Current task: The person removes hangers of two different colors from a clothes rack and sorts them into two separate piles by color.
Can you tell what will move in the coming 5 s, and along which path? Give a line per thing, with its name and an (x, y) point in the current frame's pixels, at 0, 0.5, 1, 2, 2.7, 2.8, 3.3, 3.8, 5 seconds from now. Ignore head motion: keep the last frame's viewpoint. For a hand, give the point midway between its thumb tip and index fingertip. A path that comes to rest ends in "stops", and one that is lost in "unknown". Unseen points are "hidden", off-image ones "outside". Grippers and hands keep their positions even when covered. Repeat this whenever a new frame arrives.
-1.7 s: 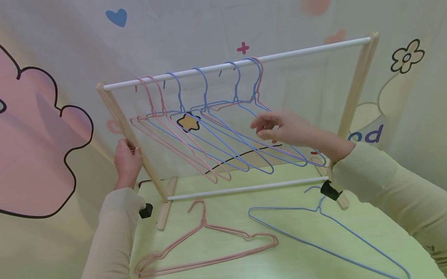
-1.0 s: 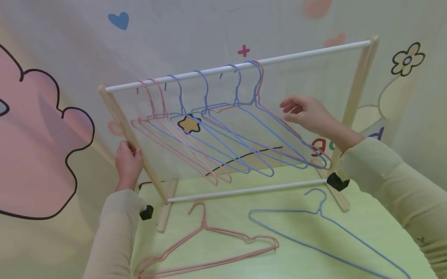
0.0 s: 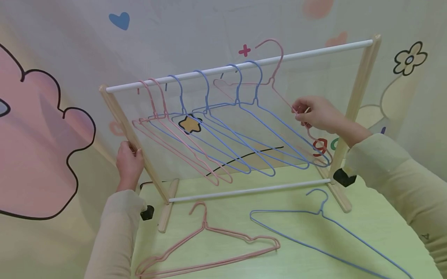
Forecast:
pink wire hanger: (274, 107) (296, 114) (303, 131) (294, 171) (276, 198) (273, 202) (255, 217) (228, 233) (204, 244)
right hand: (291, 118) (317, 121) (324, 136) (312, 173) (295, 196) (293, 199) (278, 212) (258, 220) (229, 224)

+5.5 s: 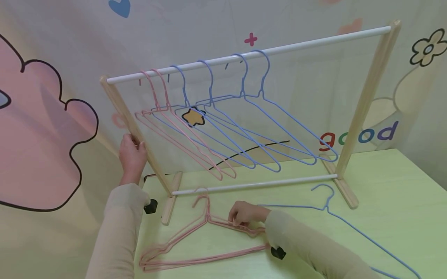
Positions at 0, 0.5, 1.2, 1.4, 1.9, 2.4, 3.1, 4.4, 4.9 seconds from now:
blue wire hanger: (269, 117) (269, 117) (269, 117) (269, 117) (269, 117) (269, 117) (269, 117) (282, 106) (308, 110)
right hand: (235, 218) (232, 213) (234, 210) (235, 206) (240, 189) (251, 148) (276, 112) (303, 110) (333, 113)

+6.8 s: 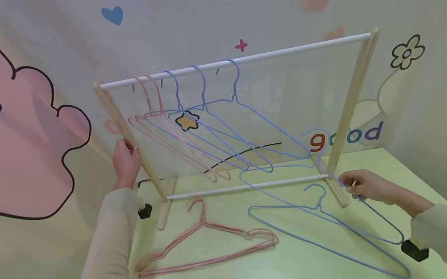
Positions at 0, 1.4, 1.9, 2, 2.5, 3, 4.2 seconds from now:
blue wire hanger: (321, 192) (321, 223) (319, 227) stops
right hand: (337, 185) (343, 218) (341, 222) (341, 221) (320, 191) (309, 162) (277, 131)

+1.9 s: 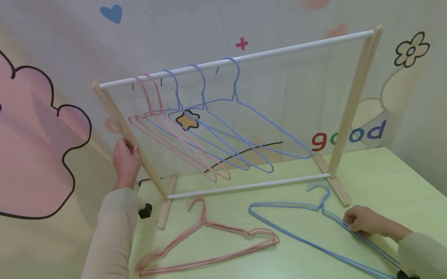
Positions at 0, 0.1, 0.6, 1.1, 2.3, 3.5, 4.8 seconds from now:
blue wire hanger: (242, 119) (242, 119) (242, 119) (242, 119) (242, 119) (270, 111) (302, 160)
right hand: (343, 222) (342, 221) (321, 191) (310, 162) (278, 131) (314, 126) (344, 174)

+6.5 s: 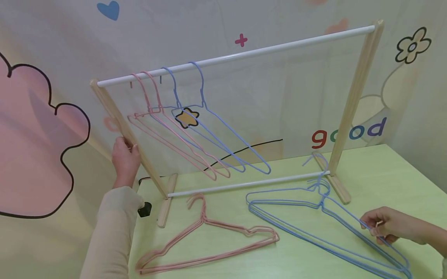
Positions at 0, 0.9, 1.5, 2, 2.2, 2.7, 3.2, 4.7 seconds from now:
blue wire hanger: (320, 215) (321, 224) stops
blue wire hanger: (214, 127) (214, 127) (214, 127) (214, 127) (214, 127) (214, 127) (215, 127) (261, 123)
right hand: (362, 226) (364, 232) (332, 196) (301, 168) (289, 157) (264, 142) (247, 139) (304, 138)

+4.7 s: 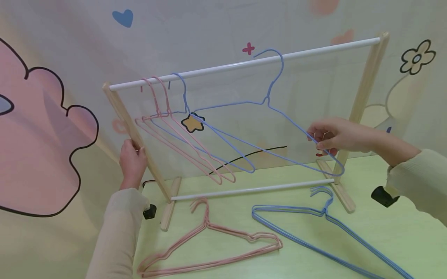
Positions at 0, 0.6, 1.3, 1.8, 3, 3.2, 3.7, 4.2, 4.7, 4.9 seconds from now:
blue wire hanger: (267, 129) (290, 155) (304, 193) (315, 210) (329, 228) stops
right hand: (309, 145) (335, 169) (350, 205) (358, 220) (372, 240) unknown

